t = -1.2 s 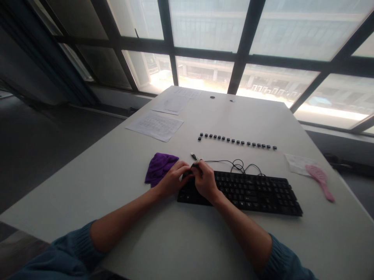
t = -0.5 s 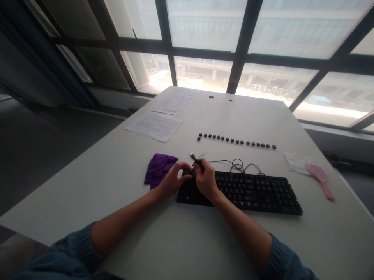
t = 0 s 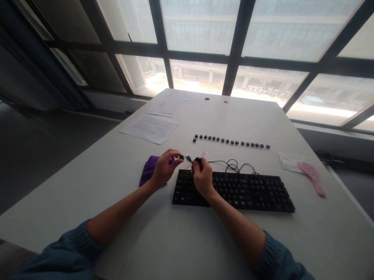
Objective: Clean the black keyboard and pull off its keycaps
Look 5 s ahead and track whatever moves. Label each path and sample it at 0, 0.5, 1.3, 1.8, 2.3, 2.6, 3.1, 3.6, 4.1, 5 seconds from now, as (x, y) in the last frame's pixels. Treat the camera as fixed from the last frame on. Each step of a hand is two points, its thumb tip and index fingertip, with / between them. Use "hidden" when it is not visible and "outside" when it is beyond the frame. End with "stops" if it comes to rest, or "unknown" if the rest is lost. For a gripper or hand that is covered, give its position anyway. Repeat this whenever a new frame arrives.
black wire keycap puller: (198, 161) (198, 160) (197, 159) (199, 159) (191, 164) (192, 164) (190, 168) (190, 169) (192, 167) (196, 164)
black keycap: (182, 158) (199, 139) stops
left hand: (184, 160)/(183, 157) (201, 140)/(200, 139) (199, 137)/(199, 136) (189, 158)/(192, 157) (190, 174)/(191, 173) (189, 173)/(191, 175) (190, 178)/(190, 178) (191, 177)/(190, 180) (190, 176)/(192, 175) (191, 176)/(192, 167)
right hand: (195, 161)/(194, 165) (195, 162)/(194, 165) (194, 162)/(194, 165) (197, 161)/(196, 164) (191, 167)/(191, 172) (192, 167)/(192, 173) (190, 170)/(189, 175) (190, 171)/(190, 178) (192, 170)/(191, 176) (195, 167)/(194, 171)

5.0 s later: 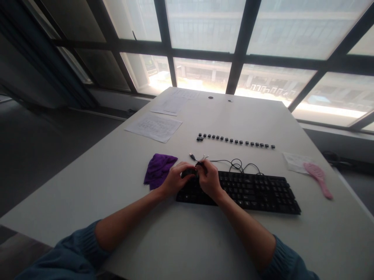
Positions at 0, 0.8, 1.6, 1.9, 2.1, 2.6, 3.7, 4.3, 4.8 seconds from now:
black wire keycap puller: (200, 163) (207, 158) (206, 158) (206, 158) (201, 161) (189, 168) (199, 166) (200, 168) (203, 165)
black keycap: (195, 170) (197, 139) (206, 139) stops
left hand: (194, 175)/(195, 166) (197, 142)/(197, 140) (206, 140)/(207, 137) (198, 144)/(200, 144) (192, 161)/(195, 161) (185, 179)/(186, 174) (198, 174)/(200, 174) (199, 176)/(200, 177) (199, 175)/(201, 173)
right hand: (199, 166)/(198, 170) (204, 160)/(203, 163) (204, 160)/(203, 163) (203, 160)/(202, 163) (199, 164)/(198, 167) (188, 169)/(188, 174) (199, 170)/(199, 175) (199, 171)/(199, 177) (201, 168)/(202, 174)

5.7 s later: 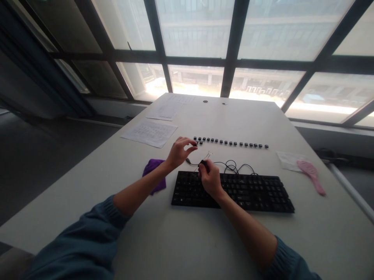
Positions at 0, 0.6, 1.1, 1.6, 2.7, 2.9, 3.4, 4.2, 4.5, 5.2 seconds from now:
black wire keycap puller: (203, 163) (203, 162) (205, 161) (206, 163) (198, 168) (197, 170) (198, 171) (200, 170) (202, 168) (209, 162)
black keycap: (196, 146) (204, 142) stops
left hand: (198, 148)/(197, 146) (206, 143)/(207, 141) (203, 142)/(205, 137) (198, 173)/(200, 169) (197, 180)/(197, 179) (198, 180)/(197, 180) (198, 180)/(198, 181) (198, 178)/(199, 177) (197, 178)/(200, 175) (198, 171)/(199, 168)
right hand: (200, 165)/(200, 169) (200, 164)/(200, 168) (202, 163)/(202, 167) (204, 166)/(204, 170) (198, 171)/(199, 177) (198, 173)/(199, 179) (198, 173)/(199, 179) (200, 172)/(200, 177) (201, 170)/(202, 176) (205, 164)/(205, 170)

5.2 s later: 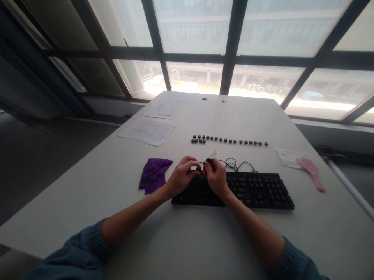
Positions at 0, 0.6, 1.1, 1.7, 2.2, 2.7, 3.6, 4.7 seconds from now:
black keycap: (199, 168) (208, 140) stops
left hand: (198, 169)/(200, 166) (209, 141)/(210, 140) (208, 142)/(209, 139) (196, 141)/(197, 137) (200, 140)/(202, 137) (201, 141)/(203, 136) (193, 142)/(190, 137) (198, 177)/(203, 172)

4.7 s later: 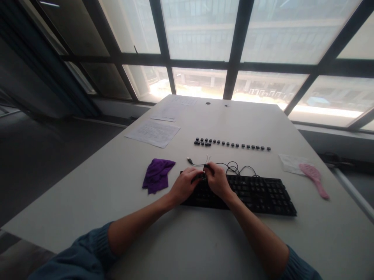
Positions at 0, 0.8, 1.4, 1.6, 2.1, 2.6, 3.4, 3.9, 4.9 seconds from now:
black wire keycap puller: (206, 166) (205, 171) (207, 169) (208, 167) (215, 162) (214, 161) (214, 162) (219, 160) (212, 166)
black keycap: hidden hidden hidden (204, 174) (204, 169) (215, 142) (214, 144) stops
left hand: (201, 178)/(205, 174) (205, 182)/(205, 181) (205, 180)/(206, 178) (204, 180)/(205, 173) (205, 171)/(204, 168) (216, 144)/(216, 143) (214, 144)/(214, 141) (208, 162)/(210, 162) (204, 173)/(210, 174)
right hand: (206, 169)/(207, 174) (205, 173)/(205, 180) (206, 171)/(207, 177) (207, 170)/(208, 176) (211, 164)/(211, 170) (211, 164)/(211, 169) (211, 164)/(211, 168) (216, 162)/(216, 167) (211, 169)/(212, 174)

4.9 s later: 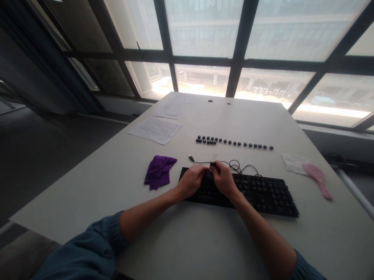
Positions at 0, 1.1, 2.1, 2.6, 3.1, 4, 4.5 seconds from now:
black wire keycap puller: (213, 164) (211, 169) (218, 163) (221, 162) (218, 162) (229, 158) (220, 163)
black keycap: hidden hidden (213, 171) (218, 142) stops
left hand: (205, 171)/(211, 172) (209, 178)/(211, 177) (209, 177)/(213, 175) (218, 144)/(218, 143) (219, 143)/(220, 143) (216, 142)/(218, 142) (213, 170)/(218, 171)
right hand: (212, 167)/(213, 172) (211, 171)/(211, 178) (216, 166)/(216, 171) (217, 164)/(217, 169) (216, 165)/(215, 168) (226, 158)/(224, 162) (218, 166)/(218, 171)

